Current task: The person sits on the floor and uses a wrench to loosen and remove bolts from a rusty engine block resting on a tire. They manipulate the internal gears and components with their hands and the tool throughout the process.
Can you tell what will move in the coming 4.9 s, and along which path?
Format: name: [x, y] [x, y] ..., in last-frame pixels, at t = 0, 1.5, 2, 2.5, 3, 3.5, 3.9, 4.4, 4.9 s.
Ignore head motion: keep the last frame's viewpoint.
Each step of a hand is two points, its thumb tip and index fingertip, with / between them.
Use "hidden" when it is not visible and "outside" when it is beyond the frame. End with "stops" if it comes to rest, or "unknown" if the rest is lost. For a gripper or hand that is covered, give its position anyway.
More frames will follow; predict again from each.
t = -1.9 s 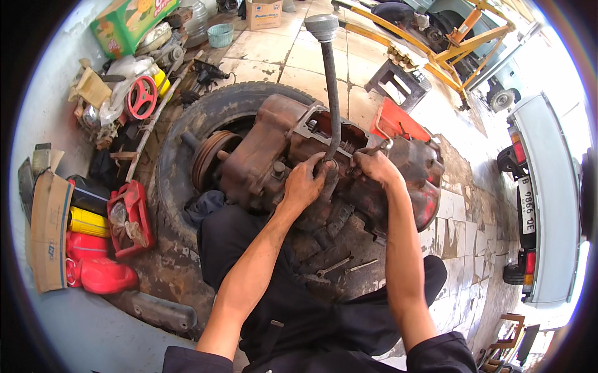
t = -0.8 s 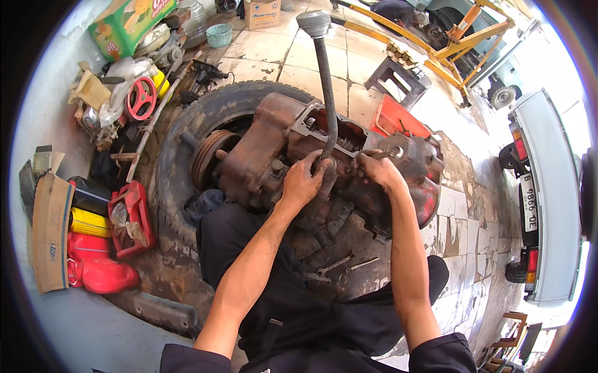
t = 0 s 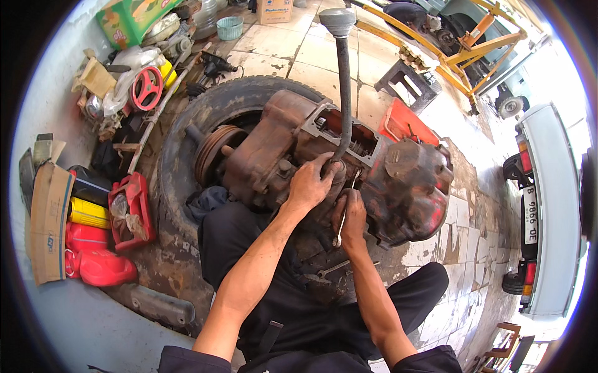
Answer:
silver combination wrench: [345, 210] [358, 193] [387, 184] [349, 206] [381, 138] [351, 199] [378, 163] [361, 206] [349, 207]
right hand: [342, 198]/[344, 195] [351, 180]/[354, 182] [369, 176]/[368, 176] [345, 192]/[347, 192] [365, 150]/[364, 153] [349, 185]/[352, 184] [376, 155]/[373, 164] [355, 189]/[354, 187] [345, 192]/[346, 189]

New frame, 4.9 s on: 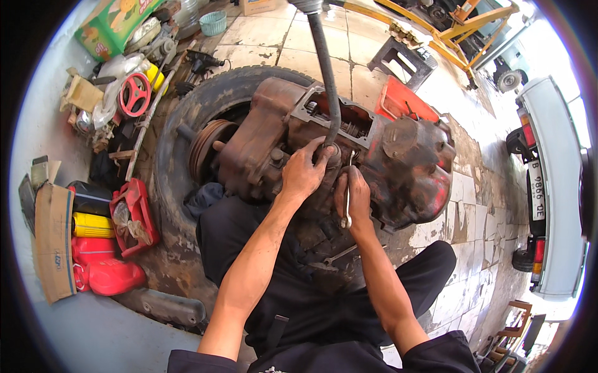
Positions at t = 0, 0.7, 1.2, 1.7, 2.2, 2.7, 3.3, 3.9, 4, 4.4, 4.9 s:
silver combination wrench: [349, 191] [446, 172] [426, 159] [422, 162] [419, 164] [421, 162] [401, 194] [347, 196] [345, 196] [382, 153] [346, 194]
left hand: [331, 148]/[322, 140] [347, 171]/[352, 173] [334, 148]/[332, 144] [322, 138]/[320, 140] [324, 140]/[321, 139] [334, 142]/[335, 143] [350, 165]/[350, 161] [334, 156]/[320, 139] stops
right hand: [342, 176]/[344, 172] [431, 143]/[420, 143] [423, 151]/[419, 148] [417, 155]/[416, 151] [418, 156]/[416, 154] [417, 155]/[415, 151] [391, 180]/[391, 171] [344, 183]/[344, 176] [342, 182]/[344, 175] [359, 150]/[361, 150] [342, 180]/[345, 174]

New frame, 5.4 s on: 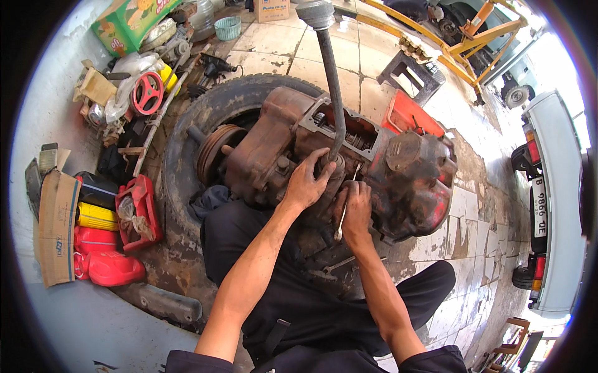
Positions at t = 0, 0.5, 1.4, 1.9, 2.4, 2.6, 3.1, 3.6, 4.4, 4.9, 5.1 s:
silver combination wrench: [346, 204] [345, 201] [378, 132] [347, 196] [382, 128] [351, 181] [361, 171] [344, 194] [362, 152] [337, 203] [341, 202]
right hand: [344, 191]/[347, 185] [346, 187]/[349, 182] [363, 147]/[363, 150] [345, 183]/[351, 178] [361, 143]/[363, 150] [345, 172]/[353, 170] [352, 160]/[358, 165] [341, 182]/[350, 178] [351, 155]/[358, 159] [336, 191]/[342, 186] [338, 190]/[344, 186]

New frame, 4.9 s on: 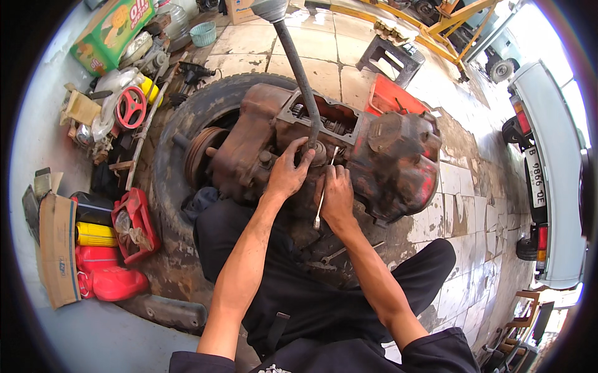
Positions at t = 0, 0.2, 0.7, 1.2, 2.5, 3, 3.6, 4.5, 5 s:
silver combination wrench: [323, 191] [328, 189] [325, 189] [321, 187] [328, 194] [347, 152] [330, 193] [359, 114] [329, 190]
right hand: [322, 179]/[326, 173] [323, 178]/[328, 173] [322, 177]/[328, 171] [320, 174]/[327, 169] [324, 181]/[329, 176] [330, 146]/[335, 150] [326, 180]/[331, 175] [340, 129]/[343, 135] [324, 177]/[331, 172]

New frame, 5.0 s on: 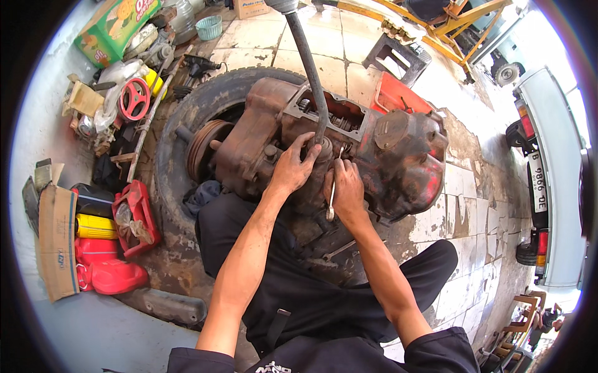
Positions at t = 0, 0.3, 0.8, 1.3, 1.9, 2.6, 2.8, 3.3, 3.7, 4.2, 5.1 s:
silver combination wrench: [334, 186] [333, 187] [375, 120] [386, 97] [333, 133] [332, 129] [341, 115] [350, 118] [363, 125] [364, 128] [365, 139]
left hand: [320, 146]/[310, 136] [321, 146]/[310, 136] [322, 147]/[311, 137] [333, 165]/[326, 157] [337, 141]/[353, 137] [332, 139]/[343, 141] [331, 140]/[341, 143] [328, 150]/[333, 156] [332, 157]/[327, 164] [340, 152]/[336, 154] [340, 159]/[333, 162]
right hand: [328, 173]/[335, 168] [330, 174]/[335, 170] [348, 126]/[347, 132] [367, 92]/[372, 117] [344, 140]/[345, 142] [343, 139]/[346, 140] [342, 129]/[350, 130] [358, 128]/[365, 128] [367, 138]/[372, 139] [367, 139]/[369, 140] [371, 147]/[376, 149]

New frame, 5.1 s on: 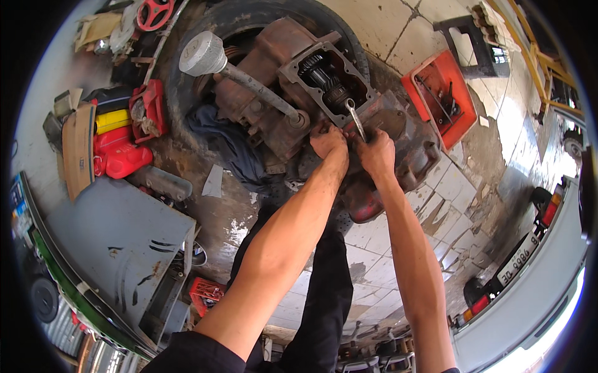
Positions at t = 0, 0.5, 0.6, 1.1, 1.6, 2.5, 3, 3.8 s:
silver combination wrench: [358, 122] [336, 100] [327, 97] [322, 103] [321, 88] stops
left hand: [331, 122]/[326, 120] [323, 116]/[328, 118] [323, 115]/[326, 118] [326, 115]/[330, 120] [322, 104]/[325, 112] [327, 107]/[314, 104] stops
right hand: [356, 135]/[364, 136] [340, 114]/[349, 110] [335, 106]/[341, 100] [329, 107]/[337, 96] [327, 98]/[334, 89] [328, 94]/[334, 89] [330, 95]/[332, 89] [337, 94]/[331, 89]

